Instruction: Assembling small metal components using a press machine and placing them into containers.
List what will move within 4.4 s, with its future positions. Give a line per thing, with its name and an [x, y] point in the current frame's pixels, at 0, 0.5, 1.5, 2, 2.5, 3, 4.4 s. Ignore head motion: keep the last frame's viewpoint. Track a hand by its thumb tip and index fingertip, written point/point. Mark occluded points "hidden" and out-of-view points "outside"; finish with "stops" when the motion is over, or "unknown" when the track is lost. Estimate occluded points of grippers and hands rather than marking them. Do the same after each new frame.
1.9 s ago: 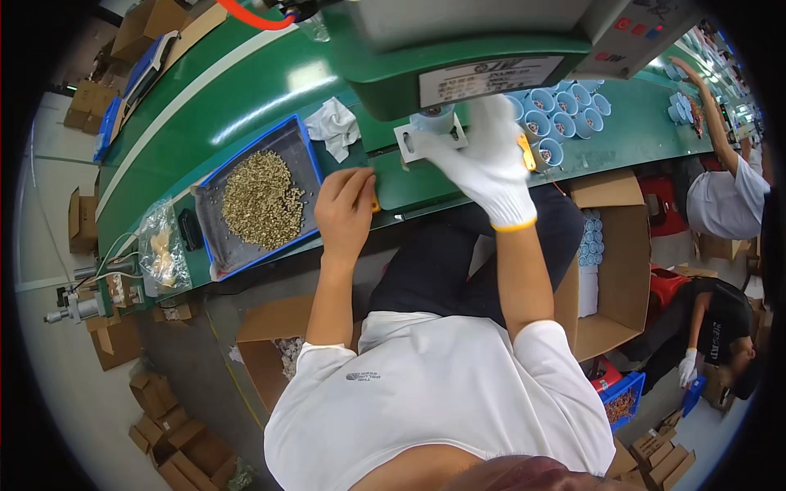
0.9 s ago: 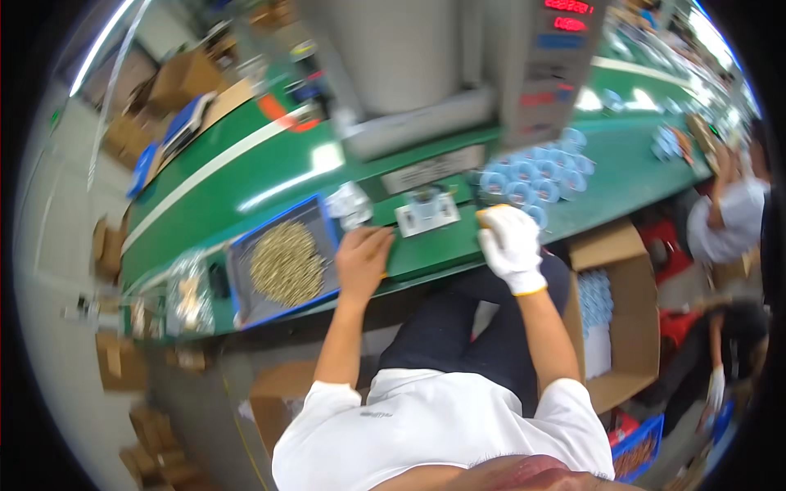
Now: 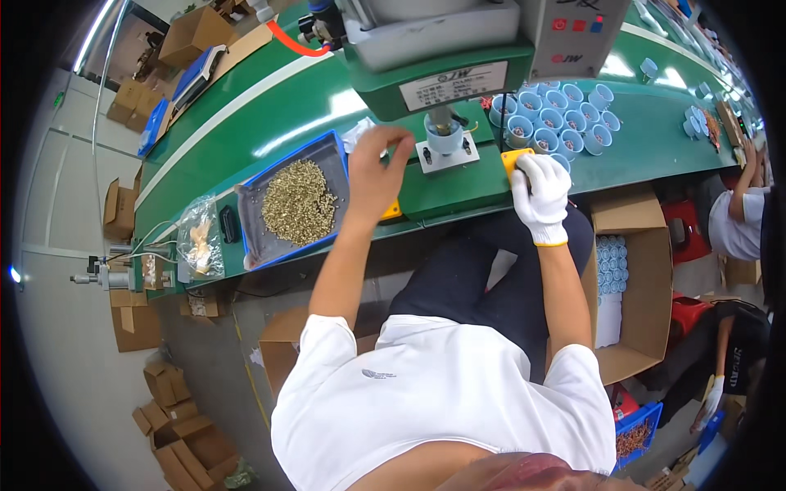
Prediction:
left hand: [409, 141]/[406, 134] [447, 127]/[432, 118] [438, 128]/[428, 122] [381, 208]/[375, 200] [353, 194]/[345, 181] [320, 204]/[318, 203] [307, 211]/[304, 205]
right hand: [518, 170]/[521, 160] [524, 176]/[528, 169] [517, 181]/[523, 172] [517, 180]/[521, 175] [517, 183]/[524, 170] [528, 178]/[526, 167] [560, 36]/[568, 46]

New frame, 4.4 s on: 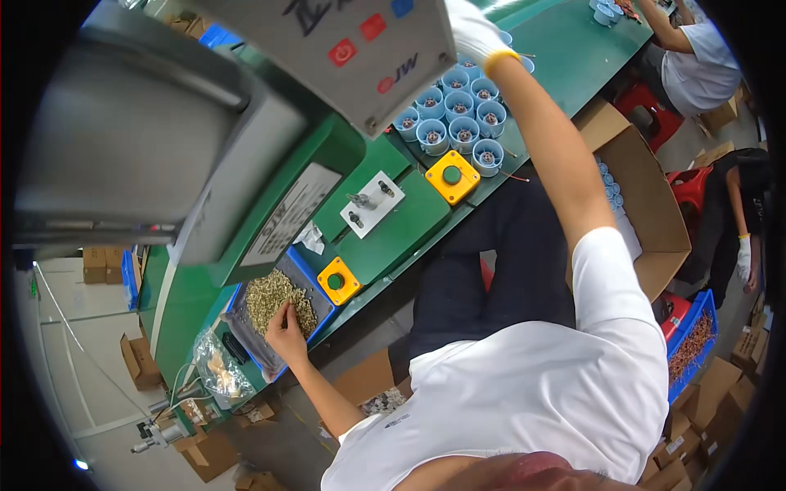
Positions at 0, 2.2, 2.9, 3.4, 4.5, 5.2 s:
left hand: [289, 307]/[284, 303] [281, 307]/[278, 305] [285, 307]/[282, 303] [350, 281]/[345, 274] [360, 265]/[354, 265] [359, 270]/[355, 270]
right hand: [412, 9]/[428, 12] [348, 213]/[337, 172] [362, 207]/[353, 168] [449, 174]/[444, 166] [466, 168]/[451, 148] [468, 169]/[459, 143]

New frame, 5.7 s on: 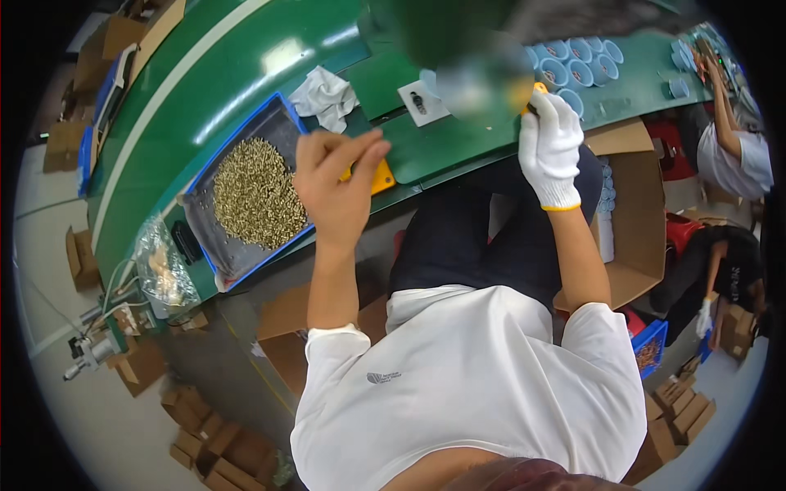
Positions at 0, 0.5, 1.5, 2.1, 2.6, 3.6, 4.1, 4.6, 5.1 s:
light blue plastic cup housing: [612, 53] [612, 53] [612, 53] [612, 53] [612, 53] [617, 62] [619, 65] [654, 75] [455, 78]
left hand: [382, 144]/[369, 135] [444, 61]/[426, 49] [350, 177]/[335, 169] [232, 253]/[231, 250] [256, 223]/[260, 211] [337, 158]/[335, 158] [336, 166]/[336, 163] [315, 198]/[316, 193] [358, 164]/[357, 159]
right hand: [529, 113]/[534, 94] [525, 115]/[533, 97] [533, 108]/[532, 94] [540, 108]/[536, 92] [528, 112]/[542, 81] outside [627, 63]/[619, 55] [650, 71]/[650, 68] [421, 101]/[447, 44]

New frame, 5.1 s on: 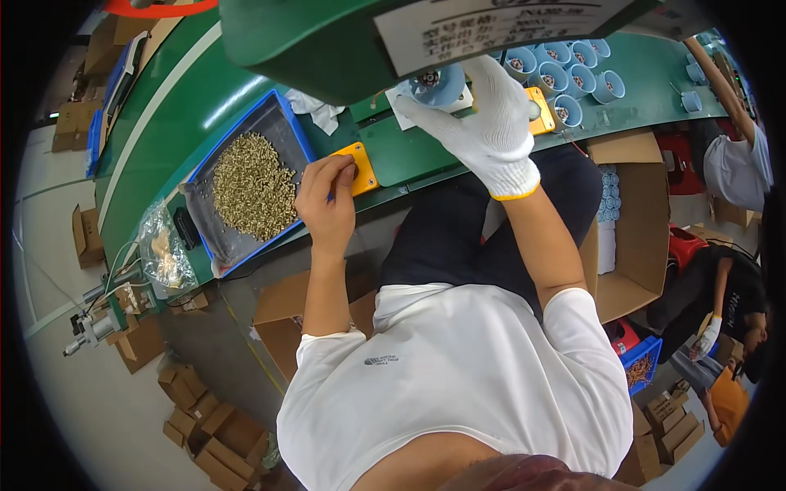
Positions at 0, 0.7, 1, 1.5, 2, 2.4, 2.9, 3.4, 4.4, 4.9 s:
left hand: [347, 164]/[347, 158] [349, 171]/[349, 166] [344, 177]/[346, 169] [359, 138]/[358, 130] [360, 137]/[358, 131] [392, 61]/[382, 49] [418, 68]/[401, 52] [427, 68]/[411, 53] [260, 180]/[250, 170] [256, 192]/[252, 189]
right hand: [404, 106]/[433, 47] [462, 98]/[477, 66] [519, 112]/[526, 99] [515, 119]/[516, 102] [524, 116]/[527, 104] [532, 114]/[534, 105] [532, 114]/[534, 106] [533, 114]/[534, 107] [538, 117]/[535, 102] [536, 119]/[534, 91]

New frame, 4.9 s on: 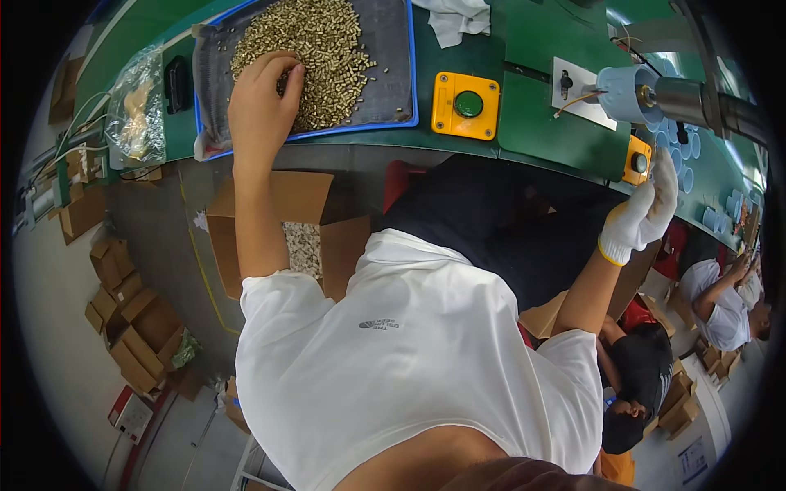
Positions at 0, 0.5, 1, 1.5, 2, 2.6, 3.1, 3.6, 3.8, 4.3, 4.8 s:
light blue plastic cup housing: [628, 95] [630, 94] [729, 189] [688, 65] hidden hidden hidden hidden hidden hidden hidden
light blue plastic cup housing: hidden hidden hidden hidden [701, 198] [647, 110] [642, 116] stops
left hand: [298, 68]/[294, 63] [272, 72]/[278, 68] [249, 74]/[252, 67] [246, 85]/[241, 82] [265, 77]/[257, 72] [273, 71]/[266, 67] [444, 120]/[451, 116] [452, 99]/[458, 95] [477, 84]/[479, 81] [481, 87]/[485, 78] [520, 66]/[520, 53]
right hand: [643, 178]/[657, 158] [589, 93]/[632, 88] [699, 144]/[710, 132] [683, 59]/[681, 53] [697, 191]/[708, 191] [608, 95]/[659, 86] [631, 178]/[644, 177] [636, 171]/[655, 168] [626, 162]/[643, 156] stops

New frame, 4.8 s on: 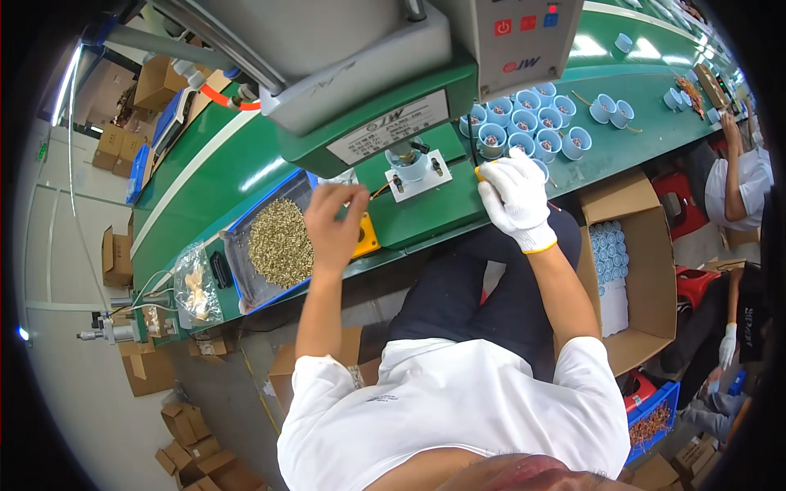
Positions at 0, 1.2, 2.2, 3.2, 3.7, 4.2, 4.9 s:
light blue plastic cup housing: [602, 108] [602, 108] [602, 108] [602, 108] [602, 108] [430, 163] [415, 156]
left hand: [363, 193]/[358, 186] [361, 235]/[351, 231] [302, 237]/[301, 233] [293, 243]/[290, 237] [289, 244]/[285, 240] [292, 239]/[288, 235] [295, 239]/[292, 238]
right hand: [487, 182]/[488, 171] [493, 179]/[497, 176] [509, 183]/[505, 175] [530, 48]/[539, 41] [588, 76]/[600, 72] [427, 171]/[448, 128] [396, 170]/[413, 129]

